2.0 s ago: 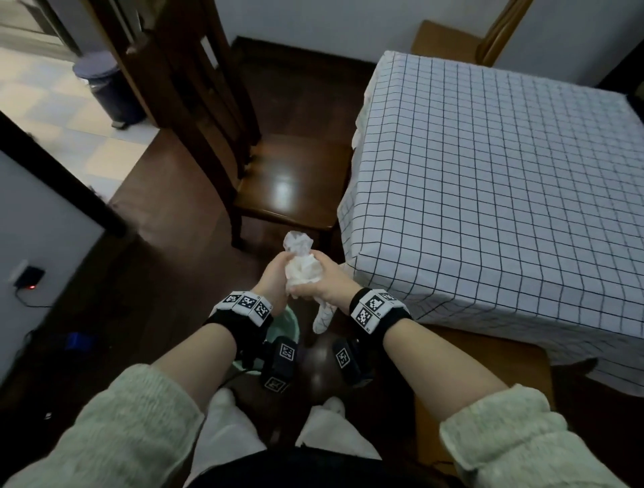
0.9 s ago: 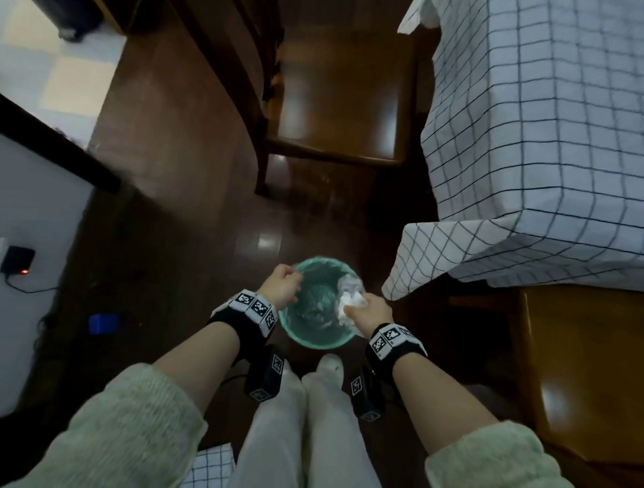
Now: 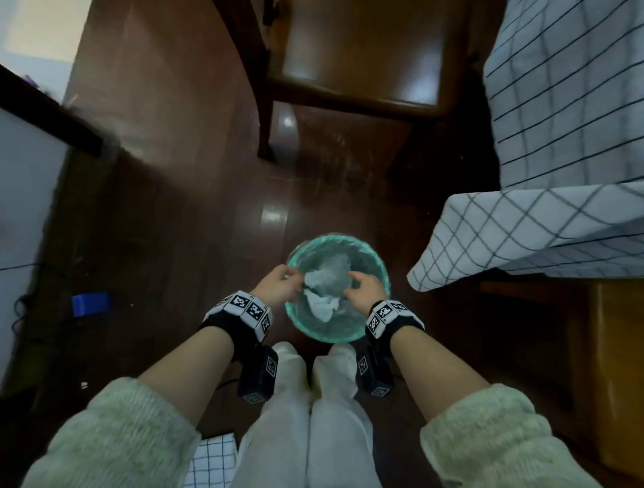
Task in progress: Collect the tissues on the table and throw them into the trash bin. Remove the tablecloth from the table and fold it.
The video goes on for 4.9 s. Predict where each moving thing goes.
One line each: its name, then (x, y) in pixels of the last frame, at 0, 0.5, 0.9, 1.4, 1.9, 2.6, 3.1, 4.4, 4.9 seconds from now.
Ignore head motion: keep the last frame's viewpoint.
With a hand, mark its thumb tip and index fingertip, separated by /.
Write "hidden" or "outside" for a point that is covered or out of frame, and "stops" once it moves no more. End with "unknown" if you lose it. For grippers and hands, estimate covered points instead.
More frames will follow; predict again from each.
white checked tablecloth: (563, 151) (563, 151) (563, 151) outside outside outside outside outside outside
left hand: (301, 278)/(300, 277) (440, 255)/(448, 264) outside outside/(642, 172) outside/(603, 201) outside outside unknown
right hand: (344, 291)/(345, 273) (500, 330)/(478, 294) outside outside outside outside outside unknown

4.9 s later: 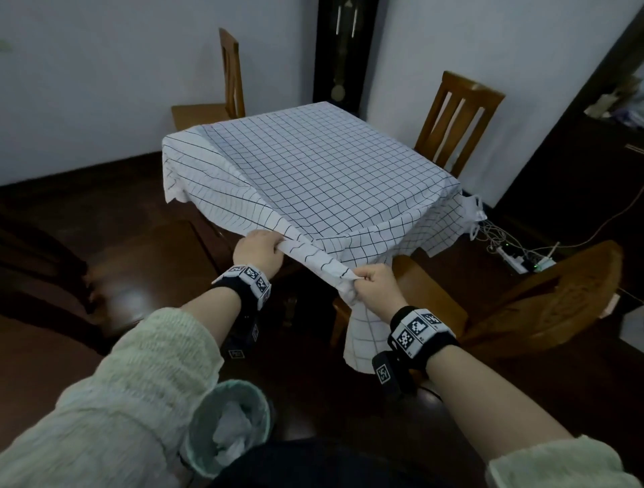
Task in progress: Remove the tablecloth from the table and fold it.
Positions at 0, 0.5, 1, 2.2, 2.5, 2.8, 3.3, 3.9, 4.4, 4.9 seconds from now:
left hand: (277, 246)/(282, 243) (323, 244)/(315, 255) (279, 233)/(274, 247) (248, 260)/(253, 260) (265, 258)/(262, 263) (312, 261)/(302, 270) (334, 289)/(326, 283) (303, 257)/(296, 266) (354, 256)/(351, 266) (320, 237)/(319, 249)
right hand: (355, 285)/(354, 294) (364, 278)/(365, 286) (378, 287)/(385, 303) (405, 308)/(402, 316) (377, 300)/(383, 318) (342, 301)/(347, 310) (347, 289)/(355, 301) (375, 287)/(383, 299) (349, 287)/(355, 302) (352, 308)/(360, 322)

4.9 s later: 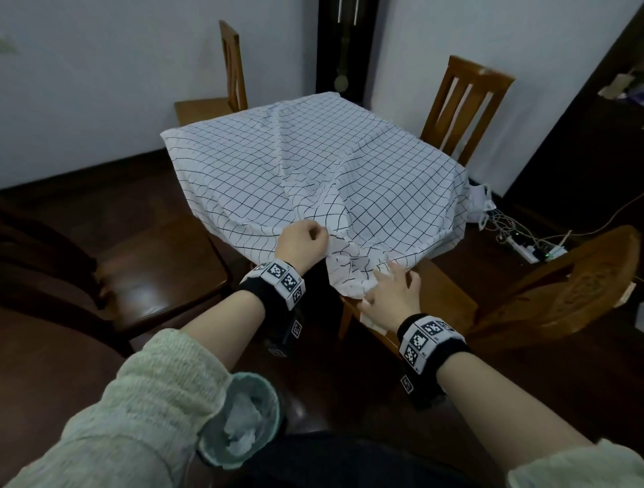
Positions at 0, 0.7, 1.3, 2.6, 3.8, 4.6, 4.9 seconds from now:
white checked tablecloth: (320, 184) (312, 181) (311, 181) (334, 149) (358, 148) (353, 143) (353, 143)
left hand: (323, 228)/(323, 240) (337, 250)/(333, 261) (323, 270)/(323, 257) (323, 227)/(314, 222) (373, 191)/(364, 197) (361, 172)/(352, 185) (337, 175)/(336, 182)
right hand: (357, 299)/(366, 313) (332, 266)/(337, 288) (337, 242)/(345, 268) (396, 159)/(396, 183) (379, 198)/(379, 206) (410, 197)/(411, 209) (432, 194)/(439, 199)

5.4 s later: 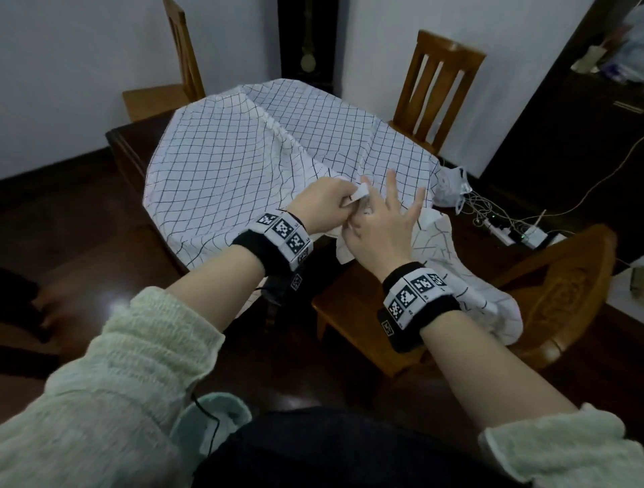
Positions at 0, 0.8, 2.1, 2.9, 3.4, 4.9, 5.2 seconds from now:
white checked tablecloth: (297, 166) (287, 180) (287, 179) (293, 177) (299, 176) (292, 184) (294, 183)
left hand: (352, 200)/(343, 211) (274, 252)/(264, 266) (259, 213)/(263, 210) (193, 243)/(185, 263) (232, 210)/(223, 228) (255, 240)/(262, 236) (247, 233)/(260, 226)
right hand: (348, 221)/(354, 218) (339, 185)/(337, 205) (270, 220)/(279, 244) (279, 221)/(284, 232) (255, 224)/(262, 235) (265, 217)/(246, 237) (265, 217)/(245, 237)

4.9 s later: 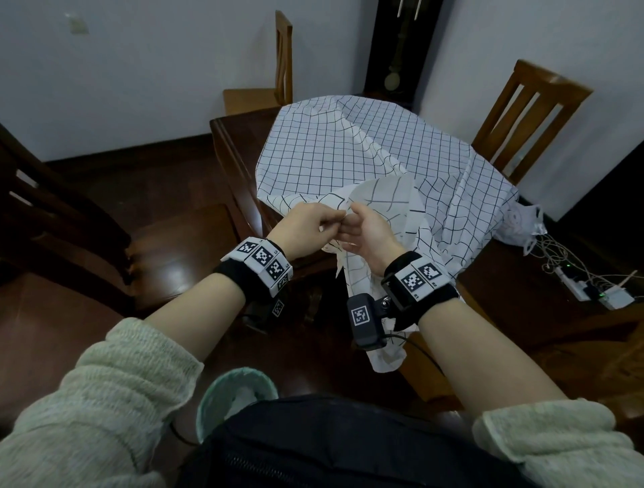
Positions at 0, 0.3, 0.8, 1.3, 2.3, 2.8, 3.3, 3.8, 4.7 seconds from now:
white checked tablecloth: (384, 179) (386, 179) (392, 182) (392, 187) (394, 181) (387, 183) (391, 179) (393, 182) (398, 177)
left hand: (339, 224)/(344, 223) (333, 216)/(345, 213) (344, 146)/(348, 151) (314, 172)/(311, 182) (352, 196)/(360, 193) (311, 207)/(318, 210) (318, 202)/(321, 207) (324, 204)/(323, 211) (363, 186)/(363, 193)
right hand: (352, 205)/(332, 220) (352, 206)/(331, 219) (400, 242)/(442, 210) (480, 245)/(485, 243) (353, 216)/(366, 201) (376, 212)/(369, 218) (359, 220)/(372, 194) (365, 211)/(362, 221) (372, 209)/(381, 219)

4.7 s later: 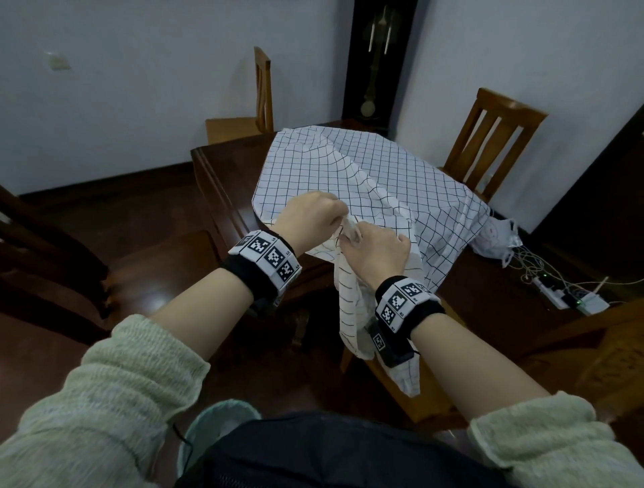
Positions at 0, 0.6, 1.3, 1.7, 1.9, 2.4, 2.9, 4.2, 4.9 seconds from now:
white checked tablecloth: (367, 201) (368, 200) (364, 201) (363, 201) (363, 201) (362, 203) (363, 201) (365, 211) (384, 265)
left hand: (334, 211)/(335, 217) (347, 214)/(352, 203) (341, 219)/(341, 233) (332, 217)/(322, 237) (336, 222)/(327, 243) (338, 231)/(317, 245) (339, 224)/(320, 246) (340, 163)/(333, 182) (314, 281)/(312, 296)
right hand: (345, 232)/(355, 241) (366, 229)/(365, 228) (358, 220)/(357, 238) (349, 220)/(349, 234) (350, 221)/(347, 238) (348, 222)/(355, 244) (336, 235)/(344, 236) (405, 229)/(402, 239) (377, 341)/(377, 355)

